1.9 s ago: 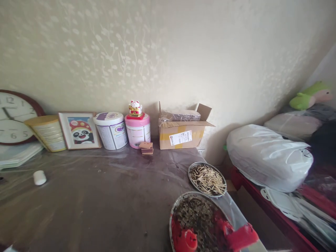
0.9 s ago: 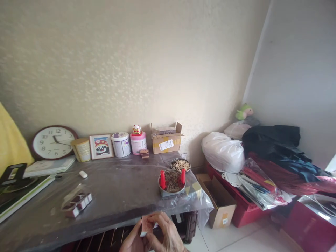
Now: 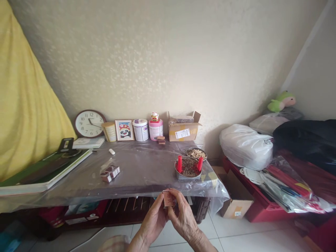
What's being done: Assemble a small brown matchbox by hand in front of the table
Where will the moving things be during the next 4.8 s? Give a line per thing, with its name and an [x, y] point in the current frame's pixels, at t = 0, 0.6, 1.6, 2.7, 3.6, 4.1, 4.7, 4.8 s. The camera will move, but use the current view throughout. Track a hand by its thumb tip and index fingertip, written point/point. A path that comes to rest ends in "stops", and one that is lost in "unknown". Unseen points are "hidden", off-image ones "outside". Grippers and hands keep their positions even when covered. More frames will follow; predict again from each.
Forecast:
small brown matchbox: [169, 199] [169, 199] [169, 211] [169, 214] stops
left hand: [162, 195]/[170, 191] [164, 195]/[170, 191] [168, 201]/[173, 202] [168, 203]/[174, 200] [167, 203]/[174, 207] stops
right hand: [173, 206]/[169, 192] [173, 205]/[169, 192] [177, 201]/[174, 205] [177, 203]/[175, 206] [175, 199]/[174, 203] [174, 200]/[173, 204] [173, 198]/[172, 202] [174, 197]/[173, 201]

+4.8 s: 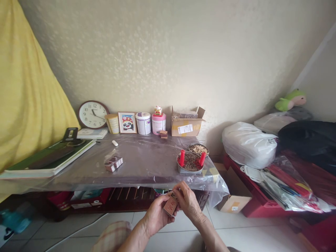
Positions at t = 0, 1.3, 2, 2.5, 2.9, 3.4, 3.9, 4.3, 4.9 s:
small brown matchbox: [171, 204] [169, 200] [169, 195] [167, 191] [167, 190] [167, 192] [166, 187] stops
left hand: [170, 196]/[176, 198] [167, 193]/[172, 190] [165, 189]/[169, 186] [163, 186]/[167, 184] [162, 184]/[165, 182] [163, 184]/[168, 183] [168, 187]/[169, 181] stops
right hand: [176, 189]/[175, 193] [178, 189]/[177, 193] [178, 187]/[177, 190] [174, 191]/[173, 193] [174, 189]/[173, 192] [174, 189]/[173, 190] [180, 185]/[180, 186] [179, 188]/[176, 190] [179, 187]/[177, 186]

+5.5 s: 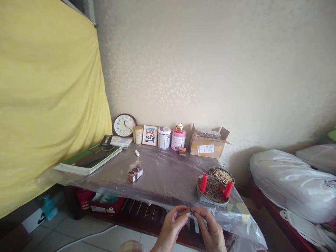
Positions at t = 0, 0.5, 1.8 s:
wooden matchstick: [192, 209] [192, 210] [203, 206]
left hand: [187, 214]/[187, 209] [186, 214]/[186, 209] [191, 209]/[193, 208]
right hand: [197, 216]/[194, 213] [197, 215]/[194, 212] [211, 214]/[207, 210]

